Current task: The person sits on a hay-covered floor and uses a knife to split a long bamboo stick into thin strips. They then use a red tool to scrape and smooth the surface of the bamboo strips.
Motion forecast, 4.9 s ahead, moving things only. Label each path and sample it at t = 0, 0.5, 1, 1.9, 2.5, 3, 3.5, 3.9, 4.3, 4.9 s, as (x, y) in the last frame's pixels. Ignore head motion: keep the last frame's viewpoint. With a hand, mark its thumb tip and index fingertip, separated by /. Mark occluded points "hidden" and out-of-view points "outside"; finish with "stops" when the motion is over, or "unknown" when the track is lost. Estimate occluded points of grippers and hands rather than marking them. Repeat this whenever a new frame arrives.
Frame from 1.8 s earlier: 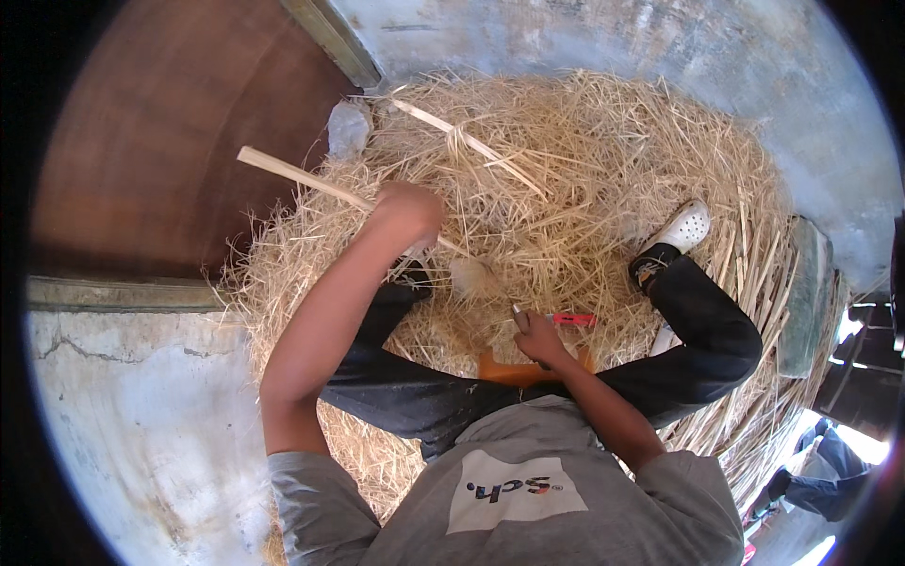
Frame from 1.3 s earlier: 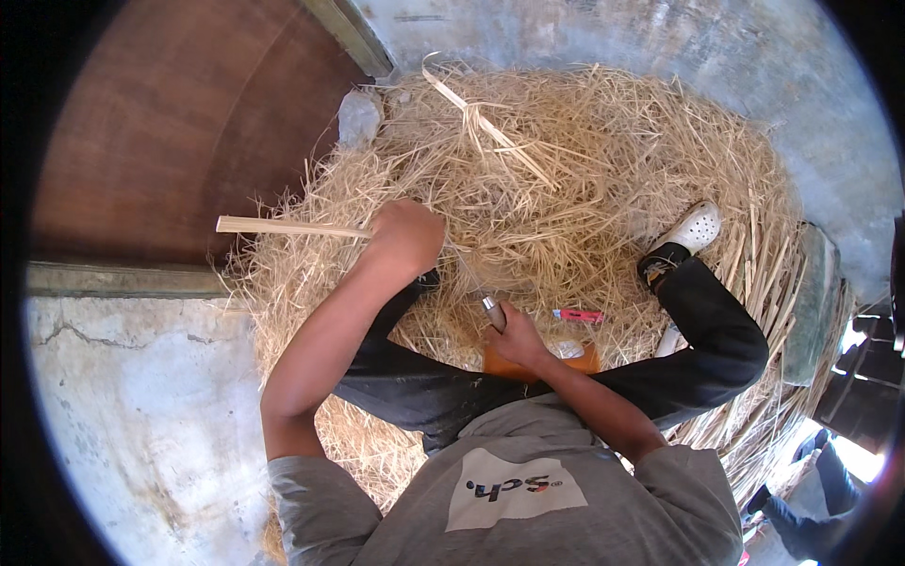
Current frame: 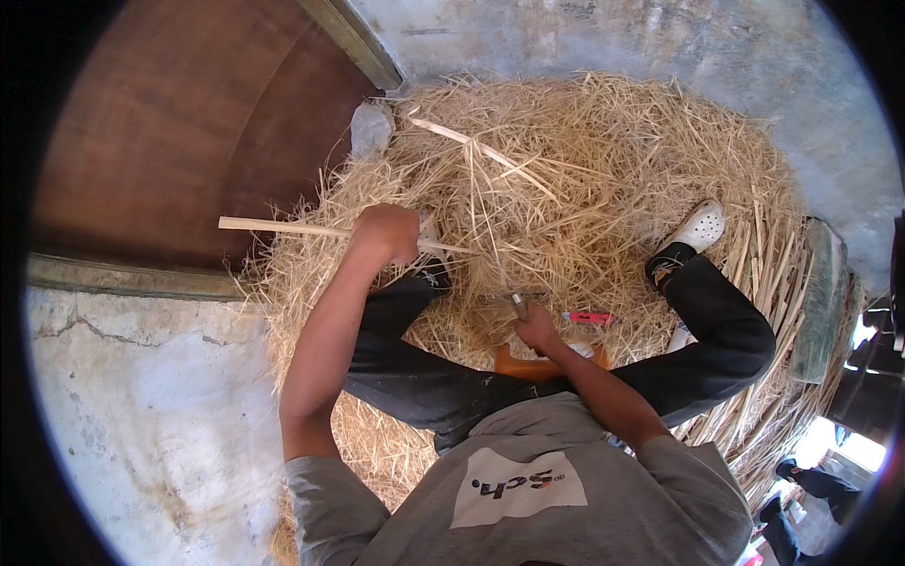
long flat bamboo strip: (345, 233) (345, 217) (346, 220) (363, 211) (358, 216) (360, 195) (368, 177) (361, 184) (348, 200) (350, 201)
long knife with metal collar: (508, 283) (502, 289) (504, 290) (478, 277) (505, 268) (502, 260) (487, 290) (480, 282) (496, 288) (478, 286)
left hand: (397, 247)/(397, 240) (399, 235)/(396, 228) (395, 234)/(393, 227) (417, 230)/(418, 222) (417, 234)/(418, 228) (431, 231)/(433, 224) (416, 217)/(419, 210) (407, 214)/(408, 213) (392, 219)/(392, 218) (397, 228)/(400, 227)
right hand: (516, 323)/(518, 311) (506, 324)/(512, 314) (515, 325)/(518, 317) (491, 321)/(496, 312) (517, 313)/(519, 311) (513, 308)/(515, 306) (492, 327)/(496, 312) (490, 320)/(494, 311) (509, 324)/(514, 317) (487, 321)/(491, 309)

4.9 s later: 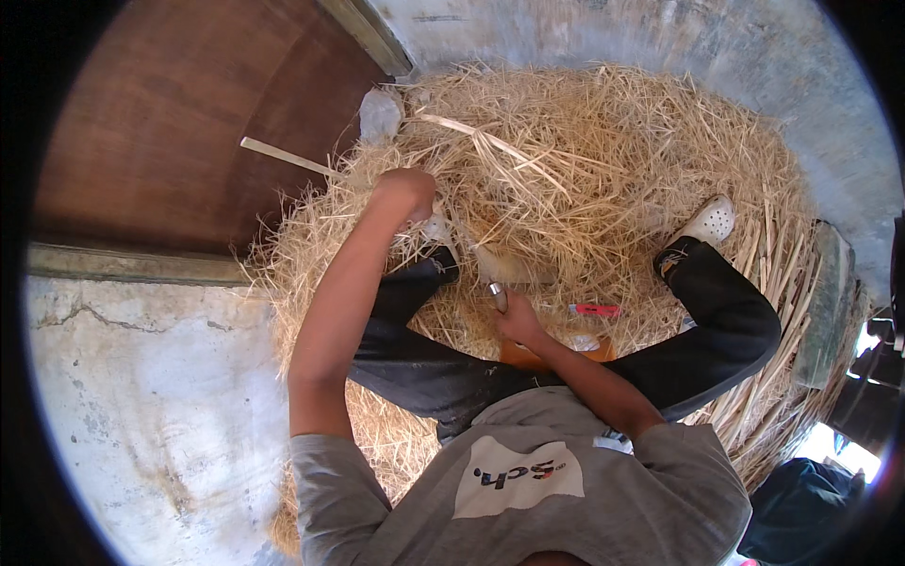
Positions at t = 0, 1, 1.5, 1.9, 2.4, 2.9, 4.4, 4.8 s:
long flat bamboo strip: (361, 184) (354, 226) (339, 253) (344, 240) (341, 244) (339, 263) (345, 290) (350, 285)
long knife with metal collar: (488, 273) (501, 286) (514, 286) (517, 289) (529, 296) (486, 276) (490, 288) (496, 281)
left hand: (408, 212)/(410, 211) (409, 240)/(412, 235) (399, 250)/(402, 241) (399, 248)/(400, 240) (397, 253)/(396, 240) (388, 267)/(389, 259) (393, 288)/(393, 280) (400, 282)/(399, 275)
right hand: (496, 309)/(500, 297) (509, 315)/(513, 313) (518, 316)/(518, 308) (520, 318)/(520, 306) (530, 321)/(530, 312) (508, 310)/(509, 301) (522, 317)/(522, 309) (517, 314)/(519, 307)

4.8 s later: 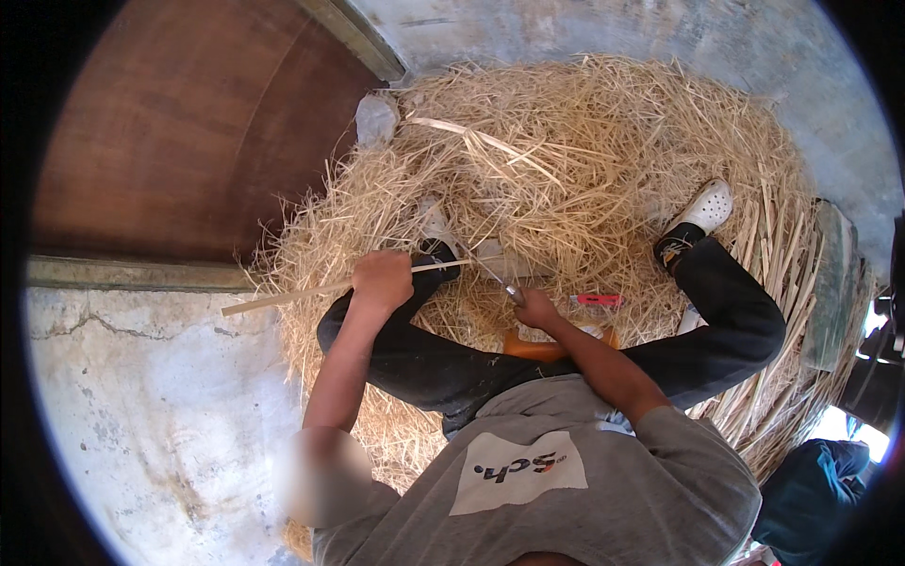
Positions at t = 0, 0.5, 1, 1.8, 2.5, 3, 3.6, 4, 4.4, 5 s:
long flat bamboo strip: (349, 284) (344, 281) (345, 277) (354, 257) (358, 245) (351, 255) (346, 267) (342, 271) (338, 271) (342, 289)
long knife with metal collar: (495, 276) (483, 287) (486, 289) (527, 284) (527, 281) (512, 283) (503, 279) (502, 278) (519, 280) (483, 281)
left hand: (398, 279)/(397, 273) (394, 272)/(394, 267) (393, 271)/(392, 266) (407, 254)/(405, 250) (409, 244)/(409, 239) (397, 252)/(399, 248) (398, 248)/(397, 246) (391, 256)/(390, 252) (386, 258)/(386, 254) (392, 268)/(393, 269)
right hand: (517, 308)/(520, 300) (507, 317)/(512, 312) (509, 318)/(513, 311) (540, 311)/(542, 304) (539, 310)/(541, 303) (516, 313)/(516, 300) (511, 313)/(513, 306) (511, 310)/(513, 307) (524, 309)/(525, 301) (503, 308)/(505, 305)

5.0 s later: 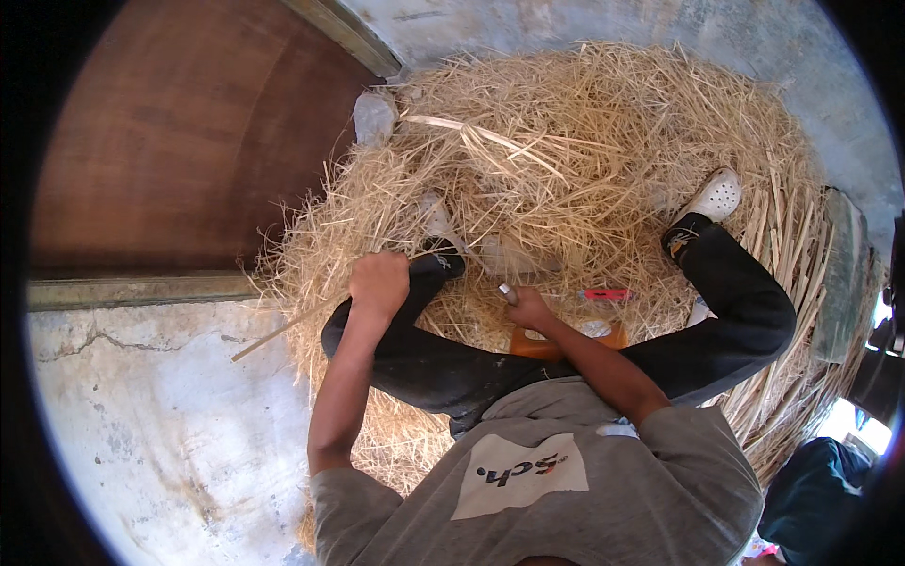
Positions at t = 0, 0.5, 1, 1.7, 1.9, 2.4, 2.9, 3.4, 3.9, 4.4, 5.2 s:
long flat bamboo strip: (345, 293) (351, 315) (359, 311) (361, 309) (359, 305) (359, 302) (353, 304) (355, 297) (352, 294) (357, 280) (350, 272)
long knife with metal collar: (489, 277) (474, 284) (471, 281) (487, 274) (502, 275) (525, 275) (514, 268) (521, 268) (526, 268) (537, 274) (530, 278)
left hand: (395, 270)/(395, 271) (391, 296)/(391, 298) (404, 286)/(402, 287) (408, 285)/(406, 286) (409, 281)/(407, 282) (404, 278)/(402, 279) (397, 282)/(396, 283) (405, 273)/(403, 275) (403, 274)/(404, 275) (414, 266)/(414, 267) (404, 256)/(402, 258)
right hand: (510, 305)/(512, 301) (512, 312)/(515, 307) (497, 312)/(497, 305) (507, 308)/(510, 298) (512, 308)/(514, 300) (529, 303)/(533, 297) (523, 298)/(528, 292) (532, 297)/(532, 290) (538, 299)/(539, 292) (545, 301)/(549, 298) (541, 304)/(542, 295)

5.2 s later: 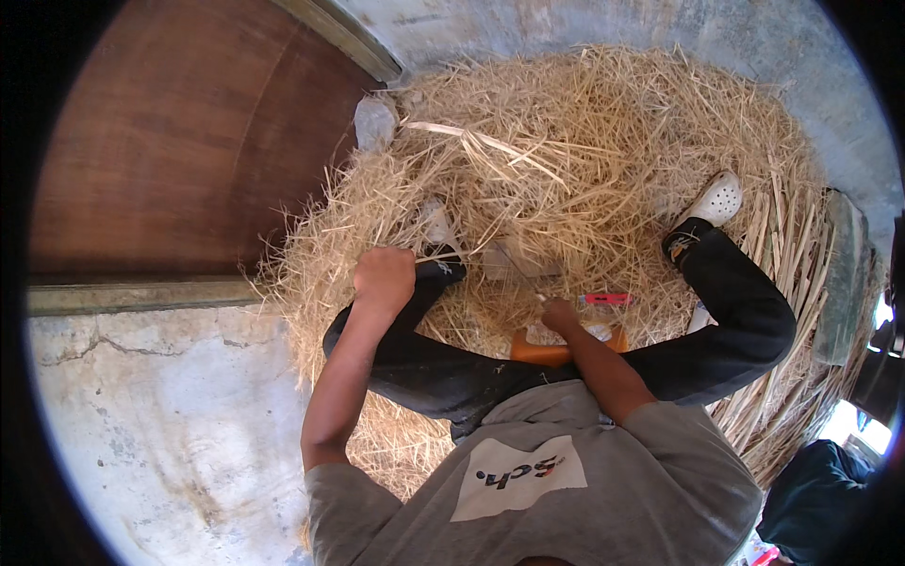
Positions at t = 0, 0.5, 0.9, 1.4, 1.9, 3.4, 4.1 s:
long knife with metal collar: (529, 284) (476, 282) (488, 279) (484, 277) (485, 277) (509, 277) (492, 281)
left hand: (402, 267)/(401, 268) (390, 283)/(391, 280) (388, 277)/(388, 271) (390, 274)/(390, 270) (391, 270)/(390, 266) (400, 275)/(401, 277) (399, 286)/(399, 285)
right hand: (541, 310)/(542, 300) (497, 312)/(498, 305) (501, 313)/(505, 307) (497, 310)/(502, 303) (499, 310)/(505, 303) (512, 310)/(515, 304) (500, 312)/(504, 307)

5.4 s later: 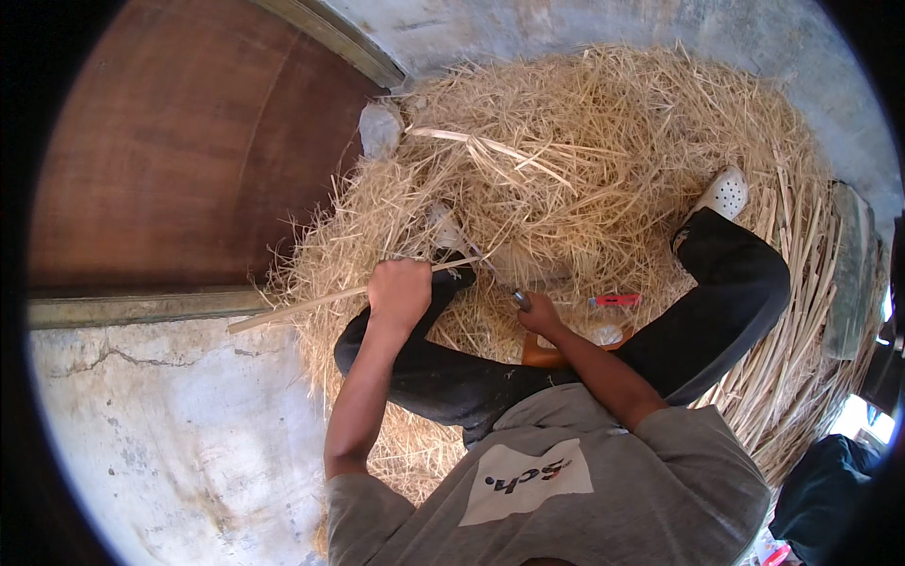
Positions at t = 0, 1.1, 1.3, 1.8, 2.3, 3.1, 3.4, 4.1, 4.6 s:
long flat bamboo strip: (363, 289) (360, 307) (364, 306) (360, 311) (370, 310) (370, 309) (361, 319) (251, 310) (253, 224)
long knife with metal collar: (499, 276) (504, 284) (494, 281) (492, 281) (518, 277) (505, 282) (534, 278) (534, 303) (597, 336)
left hand: (415, 282)/(417, 281) (408, 287)/(410, 286) (412, 284)/(414, 283) (406, 295)/(406, 296) (419, 292)/(419, 291) (421, 289)/(419, 292) (389, 307)/(390, 307) (295, 404)/(290, 397) (351, 380)/(353, 357)
right hand: (520, 312)/(521, 304) (510, 313)/(515, 310) (506, 312)/(511, 311) (514, 315)/(520, 312) (521, 306)/(527, 303) (518, 311)/(521, 303) (547, 310)/(549, 299) (551, 338)/(557, 328) (617, 390)/(621, 368)

